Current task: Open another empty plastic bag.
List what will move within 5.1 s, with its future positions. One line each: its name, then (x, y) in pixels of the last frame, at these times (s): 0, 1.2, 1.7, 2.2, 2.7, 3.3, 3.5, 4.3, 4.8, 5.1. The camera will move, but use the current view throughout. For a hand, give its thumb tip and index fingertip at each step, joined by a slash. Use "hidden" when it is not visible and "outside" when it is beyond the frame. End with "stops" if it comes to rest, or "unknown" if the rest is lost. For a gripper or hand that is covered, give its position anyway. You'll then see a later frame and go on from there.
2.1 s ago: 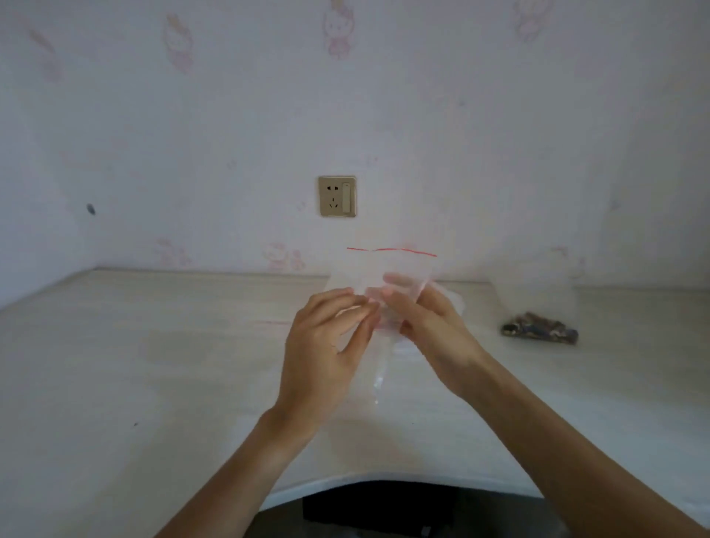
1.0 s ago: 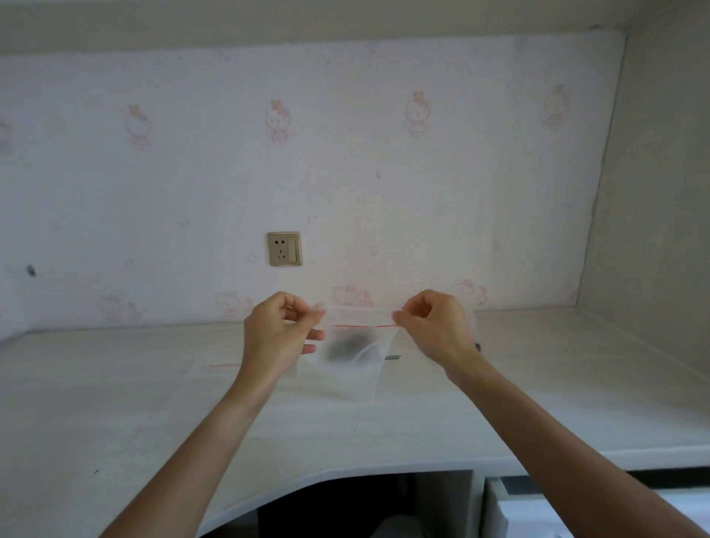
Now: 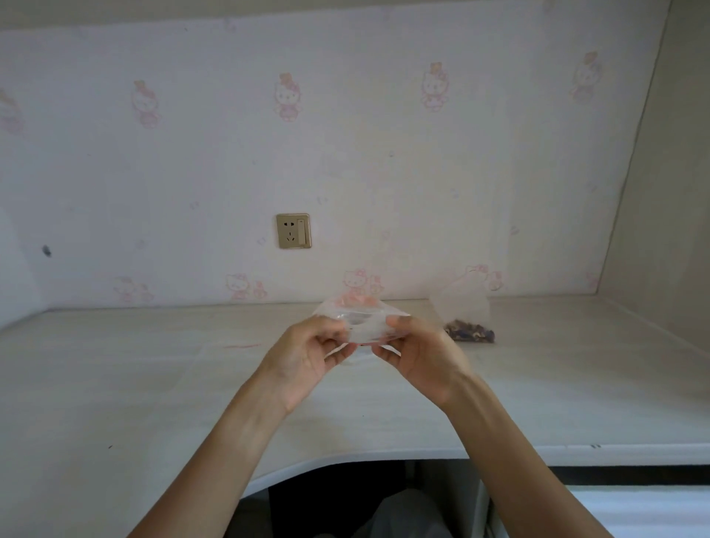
small clear zip bag with red seal: (365, 331) (341, 335) (360, 343) (362, 336) (346, 327) (353, 339) (355, 336) (356, 341) (361, 344) (375, 350)
left hand: (345, 327)/(348, 321) (313, 330)/(315, 329) (331, 335)/(326, 344) (353, 333)/(326, 346) (326, 336)/(314, 333) (331, 329)/(326, 333) (327, 329)/(333, 330) (355, 335)/(336, 345) (326, 343)/(321, 323) (337, 361)/(354, 362)
right hand: (385, 321)/(367, 311) (371, 331)/(373, 330) (388, 339)/(388, 340) (372, 337)/(369, 331) (367, 334)/(363, 324) (377, 334)/(379, 333) (380, 327)/(375, 322) (367, 334)/(362, 339) (396, 341)/(396, 339) (407, 343)/(400, 336)

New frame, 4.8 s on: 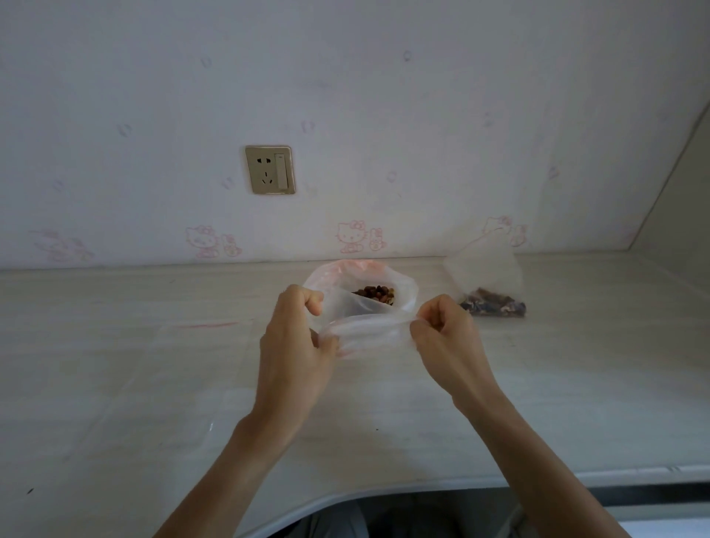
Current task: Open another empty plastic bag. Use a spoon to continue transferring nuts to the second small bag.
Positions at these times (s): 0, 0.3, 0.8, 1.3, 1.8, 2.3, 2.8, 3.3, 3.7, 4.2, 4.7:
small clear zip bag with red seal: (372, 335) (390, 343) (373, 357) (379, 366) (377, 370) stops
large white plastic bag of mixed nuts: (362, 291) (362, 291) (362, 291) (362, 291) (362, 291) (362, 291) (360, 302) (361, 303) (357, 308) (362, 303) (363, 299)
metal spoon: hidden hidden hidden (383, 321) (383, 321) (377, 322) (395, 292) (392, 298) (388, 306) (392, 316) (385, 304)
left hand: (325, 334)/(318, 315) (341, 361)/(366, 367) (393, 391)/(369, 345) (391, 401)/(362, 366) (368, 349)/(358, 336) (322, 281)/(301, 277) (346, 270)/(325, 263) (326, 279)/(328, 282) (339, 299)/(313, 311) (334, 286)/(323, 300) (338, 282)/(332, 295)
right hand: (418, 330)/(419, 329) (432, 332)/(425, 327) (385, 358)/(378, 347) (388, 389)/(392, 370) (401, 330)/(405, 339) (389, 311)/(427, 336) (403, 273)/(417, 296) (403, 274)/(426, 302) (406, 291)/(409, 314) (413, 316)/(407, 321) (395, 292)/(387, 316)

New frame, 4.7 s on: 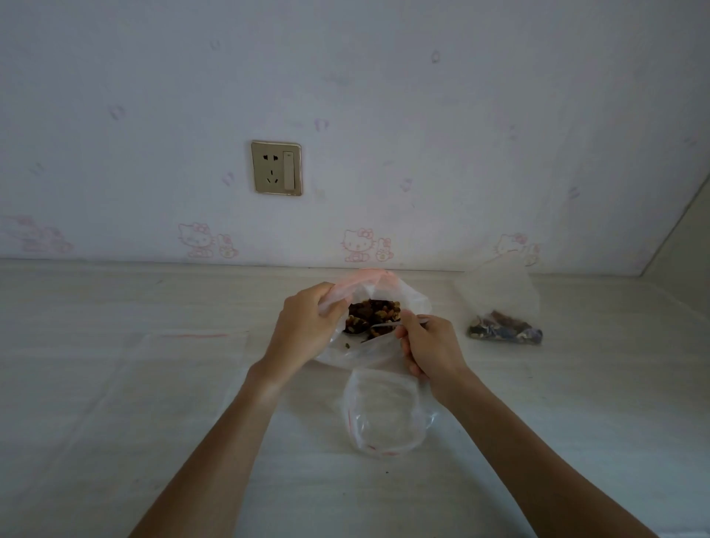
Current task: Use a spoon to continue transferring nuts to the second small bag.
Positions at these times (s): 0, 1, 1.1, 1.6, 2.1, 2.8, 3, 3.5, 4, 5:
metal spoon: (395, 324) (430, 312) (438, 326) (450, 407) (456, 377) (406, 321) (394, 337) (396, 338) (392, 327) (419, 314)
left hand: (345, 297)/(339, 311) (355, 338)/(351, 338) (365, 357)/(353, 361) (358, 371)/(361, 381) (357, 366)/(355, 377) (343, 311)/(315, 322) (337, 319)/(325, 329) (337, 316)/(331, 321) (346, 316)/(339, 319) (339, 312)/(310, 295)
right hand: (407, 311)/(397, 337) (452, 302)/(448, 333) (460, 313)/(460, 347) (466, 391)/(486, 428) (485, 355)/(491, 404) (426, 307)/(422, 336) (415, 329)/(410, 345) (413, 335)/(414, 341) (412, 323)/(400, 336) (436, 302)/(428, 330)

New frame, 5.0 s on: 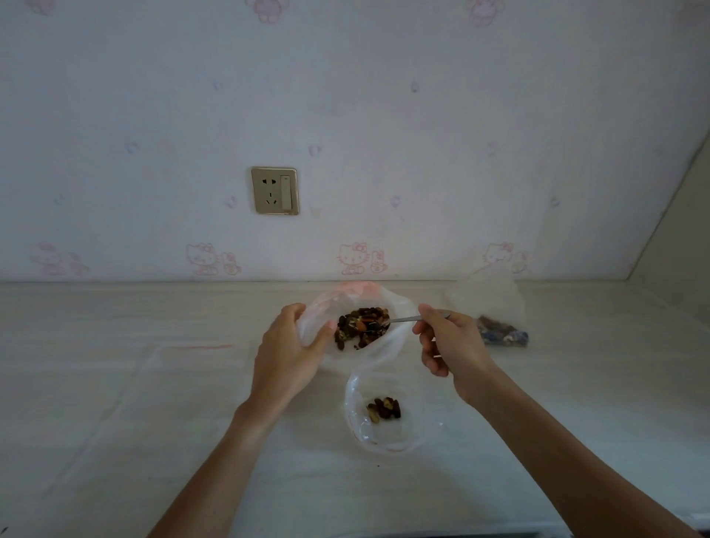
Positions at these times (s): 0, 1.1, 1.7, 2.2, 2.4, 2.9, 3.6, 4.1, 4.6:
metal spoon: (407, 319) (440, 394) (430, 359) (394, 325) (383, 337) (378, 329) (392, 329) (431, 322) (442, 384)
left hand: (333, 320)/(307, 306) (342, 375)/(347, 382) (351, 365)/(344, 373) (327, 311)/(298, 296) (323, 319)/(306, 343) (337, 313)/(335, 321) (327, 309)/(324, 308) (326, 312)/(319, 296) (376, 367)/(372, 375)
right hand: (423, 308)/(416, 334) (456, 394)/(476, 415) (457, 347)/(464, 380) (411, 313)/(405, 338) (401, 328)/(393, 346) (395, 317)/(384, 337) (409, 319)/(399, 343) (453, 305)/(453, 338) (460, 358)/(468, 407)

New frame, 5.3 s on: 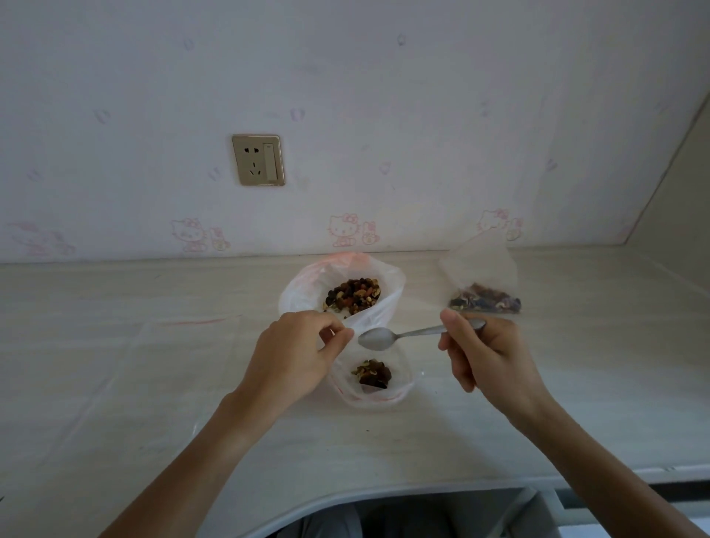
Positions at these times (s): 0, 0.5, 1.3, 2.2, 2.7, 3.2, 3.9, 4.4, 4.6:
metal spoon: (420, 332) (393, 296) (372, 301) (386, 293) (408, 286) (430, 347) (429, 334) (379, 307) (377, 312)
left hand: (351, 328)/(345, 333) (322, 260)/(316, 257) (340, 252)/(342, 256) (338, 251)/(342, 252) (333, 257)/(331, 245) (350, 343)/(342, 355) (335, 330)/(332, 340) (325, 287)/(304, 301) (324, 278)/(310, 304)
right hand: (449, 310)/(445, 355) (414, 278)/(404, 311) (391, 297)/(376, 313) (404, 283)/(393, 310) (433, 275)/(425, 304) (459, 325)/(459, 369) (468, 315)/(459, 359) (402, 301)/(391, 319) (403, 308)/(391, 321)

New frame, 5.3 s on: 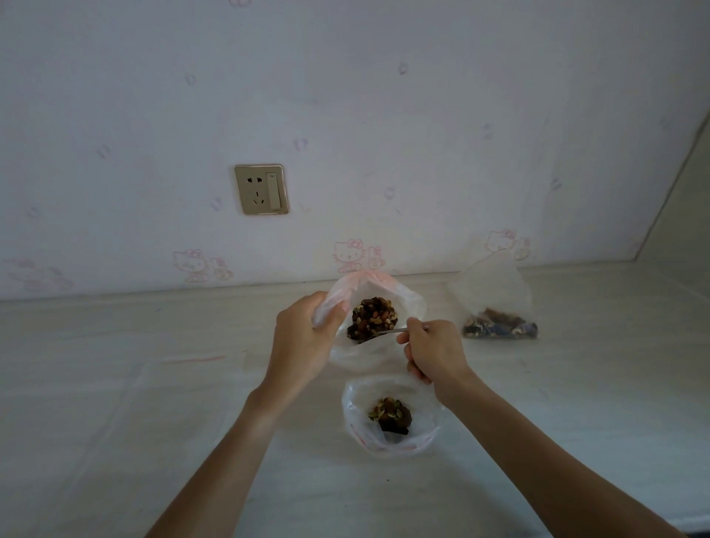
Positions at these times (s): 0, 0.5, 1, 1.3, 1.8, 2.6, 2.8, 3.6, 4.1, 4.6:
metal spoon: (394, 331) (396, 329) (408, 317) (420, 306) (441, 387) (434, 359) (420, 334) (406, 312) (409, 319) (414, 320)
left hand: (344, 300)/(337, 323) (345, 302)/(344, 311) (335, 300)/(330, 313) (321, 315)/(305, 298) (355, 382)/(351, 400) (344, 379)/(344, 392) (334, 338)/(337, 344) (347, 274)/(342, 282) (344, 313)/(330, 328) (332, 314)/(327, 330)
right hand: (416, 325)/(400, 344) (416, 318)/(403, 346) (429, 308)/(418, 338) (446, 294)/(440, 324) (468, 356)/(475, 410) (465, 336)/(463, 378) (448, 316)/(441, 352) (419, 291)/(438, 323) (427, 293)/(444, 326) (438, 303)/(443, 332)

